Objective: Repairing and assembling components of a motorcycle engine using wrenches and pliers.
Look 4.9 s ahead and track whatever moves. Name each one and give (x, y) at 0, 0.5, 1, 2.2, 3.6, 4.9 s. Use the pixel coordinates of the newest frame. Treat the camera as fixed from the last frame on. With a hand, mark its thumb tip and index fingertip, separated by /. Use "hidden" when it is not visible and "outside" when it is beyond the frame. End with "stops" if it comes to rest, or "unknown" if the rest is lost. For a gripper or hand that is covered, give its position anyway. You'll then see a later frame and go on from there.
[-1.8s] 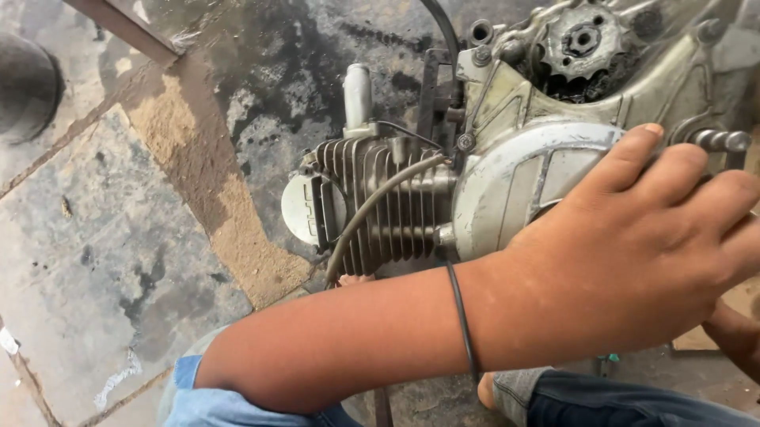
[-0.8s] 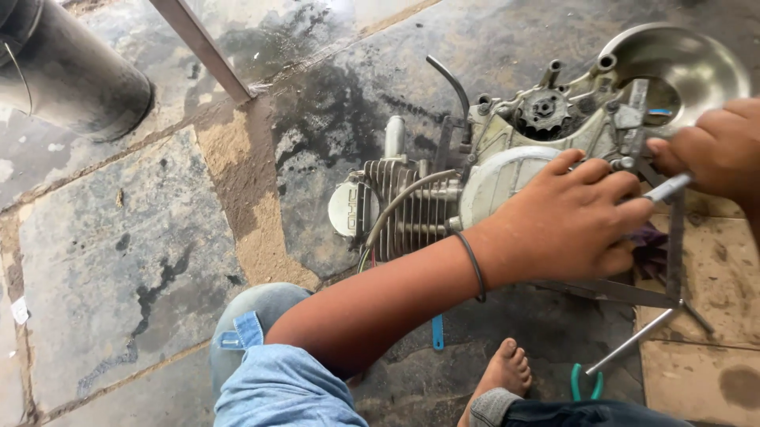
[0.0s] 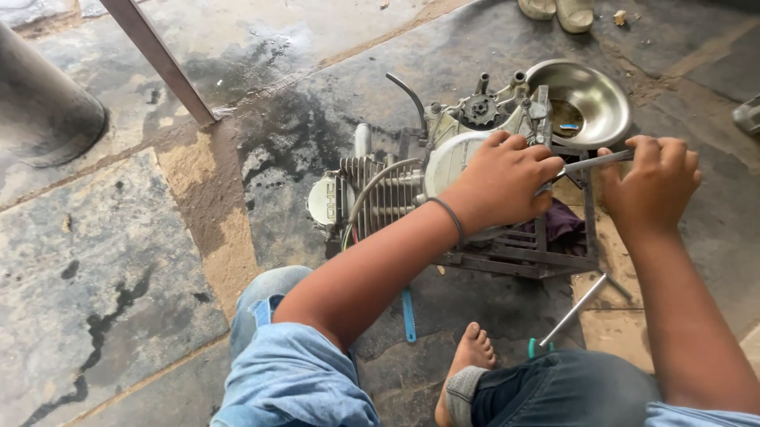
long silver ring spanner: (617, 157) (612, 160) (578, 97) (626, 163) (584, 115) (593, 144)
right hand: (610, 164)/(634, 159) (621, 162)/(610, 147) (568, 123)/(561, 120) (591, 167)/(589, 163) (556, 137)/(545, 145) (554, 160)/(552, 158)

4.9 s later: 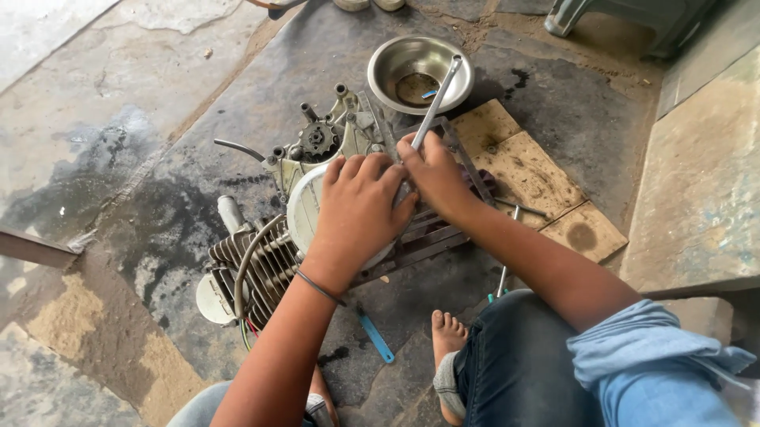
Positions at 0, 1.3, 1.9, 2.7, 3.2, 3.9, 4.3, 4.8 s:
long silver ring spanner: (431, 115) (373, 101) (343, 92) (318, 149) (445, 134) (428, 110) (399, 92) (477, 115)
left hand: (410, 199)/(399, 171) (417, 201)/(397, 181) (412, 194)/(397, 187) (408, 195)/(388, 200) (392, 187)/(378, 179) (398, 189)/(380, 150) (404, 192)/(386, 162) (404, 191)/(388, 174)
right hand: (406, 144)/(406, 141) (372, 126)/(381, 114) (360, 132)/(364, 127) (370, 170)/(373, 157) (453, 113)/(452, 120) (409, 138)/(403, 134) (396, 148)/(391, 141) (424, 131)/(431, 129)

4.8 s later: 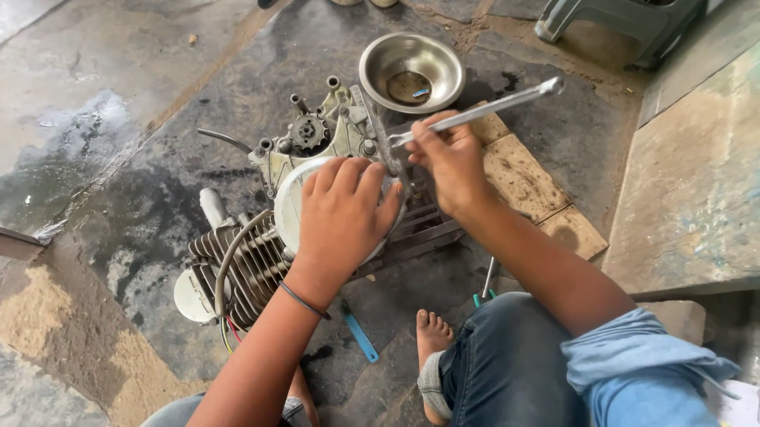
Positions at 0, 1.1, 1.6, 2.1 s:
long silver ring spanner: (473, 114) (469, 138) (476, 144) (434, 108)
left hand: (397, 187)/(381, 169) (405, 187)/(390, 166) (406, 196)/(397, 166) (406, 198)/(397, 170)
right hand: (419, 128)/(426, 127) (429, 145)/(429, 143) (428, 153)/(425, 153) (409, 143)/(399, 140)

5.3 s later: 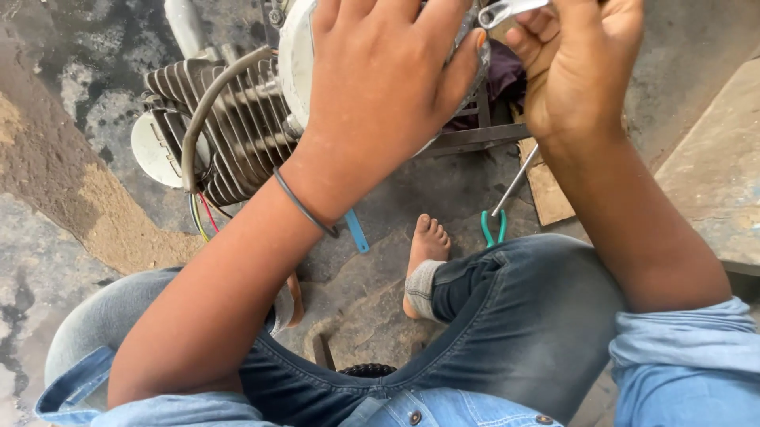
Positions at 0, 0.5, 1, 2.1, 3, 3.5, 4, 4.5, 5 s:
long silver ring spanner: (546, 2) outside outside outside outside outside (388, 98) (480, 139) (496, 90)
left hand: (463, 41)/outside (446, 64)/(467, 21) (462, 79)/(464, 20) (457, 87)/(448, 44) outside outside (386, 164)/(363, 146) (511, 220)/(501, 216) (345, 151)/(347, 119)
right hand: outside outside outside outside (441, 12)/outside (431, 24)/outside (442, 47)/(441, 9) (447, 78)/(440, 95) unknown

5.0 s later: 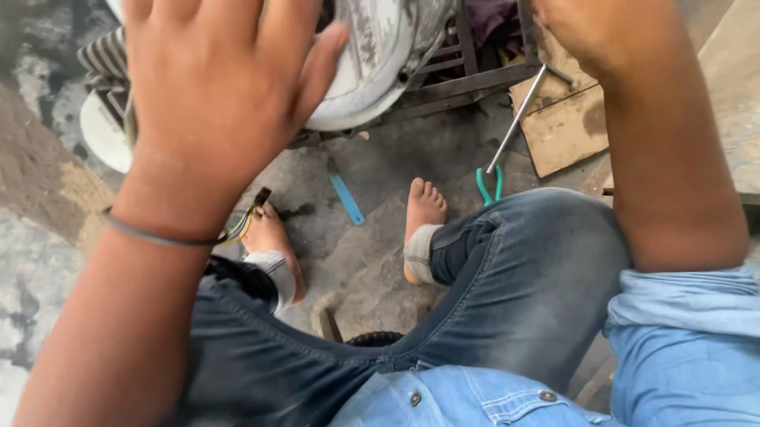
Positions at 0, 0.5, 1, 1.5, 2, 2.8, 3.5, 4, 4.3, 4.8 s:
long silver ring spanner: outside outside outside outside outside outside (565, 6) outside outside (573, 19)
left hand: (309, 65)/(304, 17) (289, 49)/outside outside (290, 28)/outside outside outside outside outside outside outside

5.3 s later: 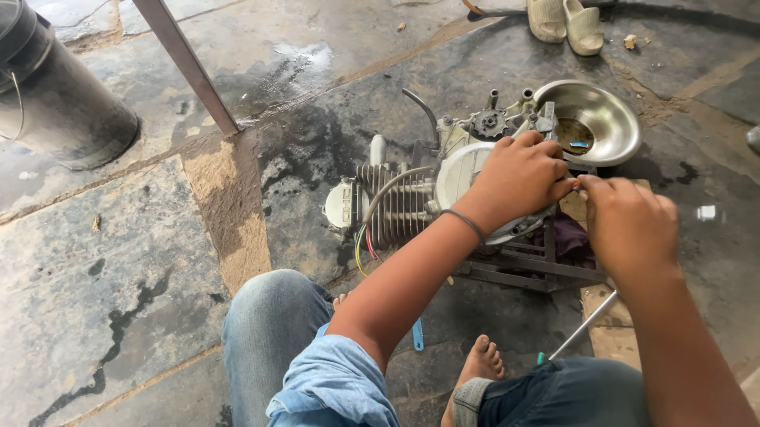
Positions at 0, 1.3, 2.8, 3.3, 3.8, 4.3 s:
long silver ring spanner: (639, 199) (548, 129) (651, 194) (652, 194) (634, 188) (591, 118)
left hand: (573, 186)/(553, 179) (565, 187)/(561, 178) (574, 179)/(560, 170) (553, 174)/(552, 167) (536, 172)/(539, 156) (547, 180)/(545, 164)
right hand: (587, 196)/(585, 181) (561, 163)/(548, 157) (586, 182)/(584, 180) (607, 176)/(598, 179) (589, 178)/(585, 178) (564, 153)/(560, 142)

